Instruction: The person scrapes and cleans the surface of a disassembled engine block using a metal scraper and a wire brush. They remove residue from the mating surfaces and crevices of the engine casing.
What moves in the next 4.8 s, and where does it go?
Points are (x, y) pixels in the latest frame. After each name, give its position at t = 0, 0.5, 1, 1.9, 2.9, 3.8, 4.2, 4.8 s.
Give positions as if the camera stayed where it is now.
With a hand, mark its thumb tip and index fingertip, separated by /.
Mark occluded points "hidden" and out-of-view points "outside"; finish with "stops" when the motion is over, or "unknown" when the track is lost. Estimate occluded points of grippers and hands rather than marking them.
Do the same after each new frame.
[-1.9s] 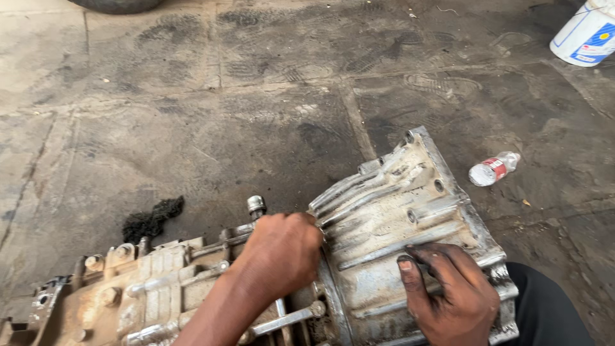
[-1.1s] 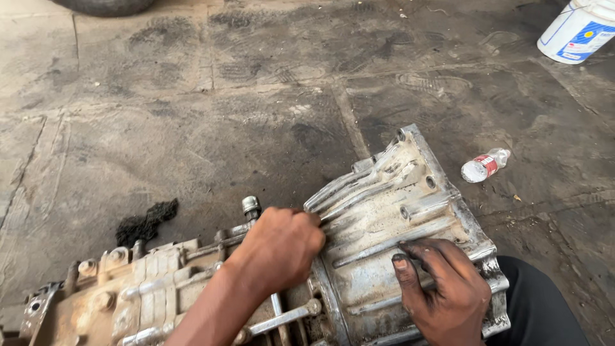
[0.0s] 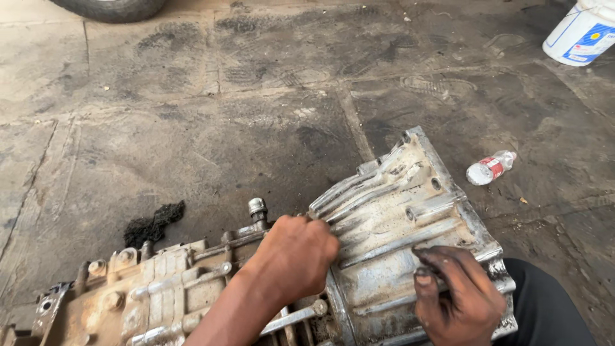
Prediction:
flat metal scraper blade: hidden hidden (312, 222) (311, 243) (314, 251) (323, 262) (314, 247) (310, 246)
left hand: (312, 250)/(308, 253) (306, 250)/(307, 253) (295, 189)/(296, 187) (308, 249)/(295, 259) (301, 263)/(300, 252) (301, 268)/(304, 266) (297, 255)/(295, 262) (291, 250)/(295, 255)
right hand: (418, 258)/(423, 247) (442, 269)/(424, 247) (442, 263)/(424, 249) (441, 262)/(424, 251) (433, 259)/(421, 248) stops

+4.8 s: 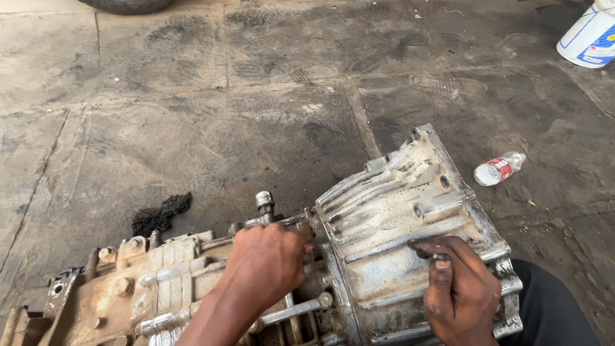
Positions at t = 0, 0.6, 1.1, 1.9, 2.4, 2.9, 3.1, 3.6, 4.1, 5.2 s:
flat metal scraper blade: (318, 241) (324, 240) (324, 239) (326, 248) (328, 260) (331, 268) (326, 254) (304, 241) (282, 228) (286, 235)
left hand: (299, 245)/(303, 250) (298, 244)/(299, 251) (295, 244)/(306, 245) (310, 265)/(308, 265) (316, 267)/(305, 276) (311, 274)/(314, 271) (313, 264)/(301, 267) (282, 255)/(294, 256) (262, 242)/(268, 224) (251, 240)/(258, 247)

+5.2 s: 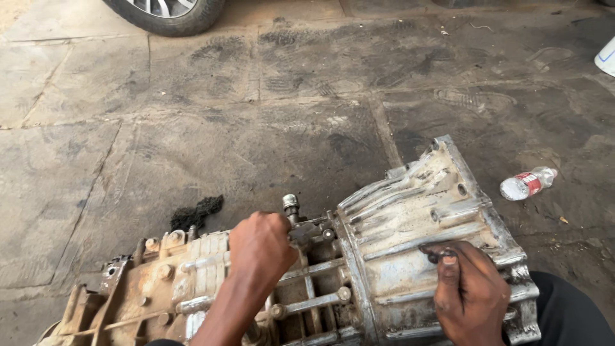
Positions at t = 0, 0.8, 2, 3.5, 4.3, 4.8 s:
flat metal scraper blade: (303, 234) (309, 228) (329, 220) (330, 225) (326, 220) (273, 220)
left hand: (271, 236)/(277, 243) (281, 244)/(287, 257) (301, 234)/(311, 242) (300, 239)/(309, 233) (290, 236)/(304, 232) (256, 232)/(261, 229)

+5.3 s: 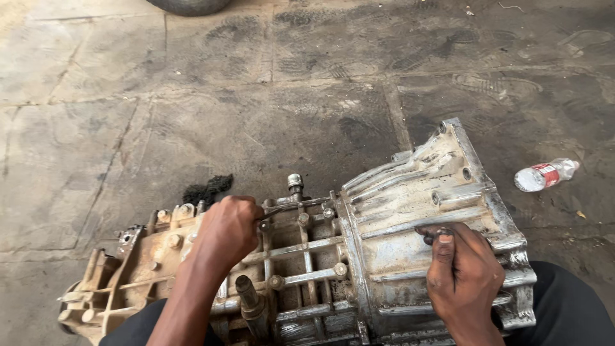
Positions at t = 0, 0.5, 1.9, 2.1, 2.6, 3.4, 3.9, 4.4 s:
flat metal scraper blade: (272, 212) (273, 220) (279, 209) (307, 211) (307, 213) hidden hidden hidden
left hand: (236, 219)/(250, 228) (247, 232)/(254, 233) (277, 217)/(277, 207) (307, 223)/(299, 222) (255, 182)/(256, 177) (230, 168)/(245, 174) (227, 173)/(242, 185) (232, 179)/(246, 185)
right hand: (443, 233)/(431, 235) (443, 233)/(432, 240) (422, 247)/(413, 236) (361, 229)/(342, 248) (314, 230)/(321, 230) (288, 230)/(298, 226) (299, 230)/(308, 221) (290, 232)/(300, 228)

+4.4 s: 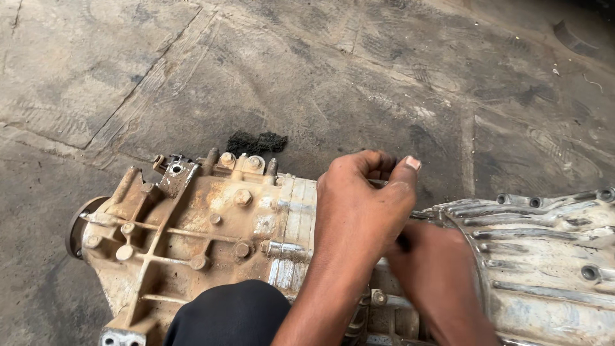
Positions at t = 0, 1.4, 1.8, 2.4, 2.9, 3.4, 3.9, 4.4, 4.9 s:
flat metal scraper blade: hidden hidden hidden (441, 195) (445, 183) (444, 211) (390, 213) stops
left hand: (411, 162)/(400, 173) (416, 176)/(403, 176) (413, 170)/(399, 175) (379, 146)/(364, 168) (367, 138)/(361, 160) (373, 143)/(368, 161) (376, 136)/(366, 156) (381, 140)/(371, 157) (385, 138)/(372, 157)
right hand: (386, 242)/(393, 240) (385, 249)/(401, 251) (385, 235)/(399, 236) (454, 220)/(449, 223) (433, 204)/(429, 194) (453, 195)/(448, 180) (397, 216)/(391, 201) (404, 221)/(400, 211) (400, 220)/(394, 204)

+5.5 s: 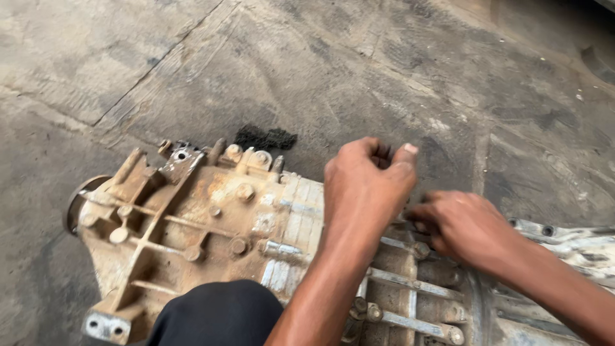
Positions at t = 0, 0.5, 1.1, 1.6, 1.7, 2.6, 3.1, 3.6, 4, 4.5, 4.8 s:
left hand: (408, 154)/(401, 166) (424, 158)/(408, 169) (419, 158)/(400, 160) (419, 154)/(403, 161) (418, 153)/(401, 161) (419, 155)/(401, 159) (417, 154)/(404, 162) (403, 150)/(396, 159) (386, 133)/(380, 153) (386, 129)/(384, 160) (387, 126)/(381, 153)
right hand: (438, 230)/(410, 210) (430, 232)/(426, 226) (430, 225)/(424, 220) (424, 222)/(411, 215) (422, 218)/(413, 213) (419, 223)/(412, 216) (423, 225)/(412, 214) (432, 227)/(424, 222) (404, 216)/(398, 206) (392, 228)/(396, 220) (396, 224)/(385, 214)

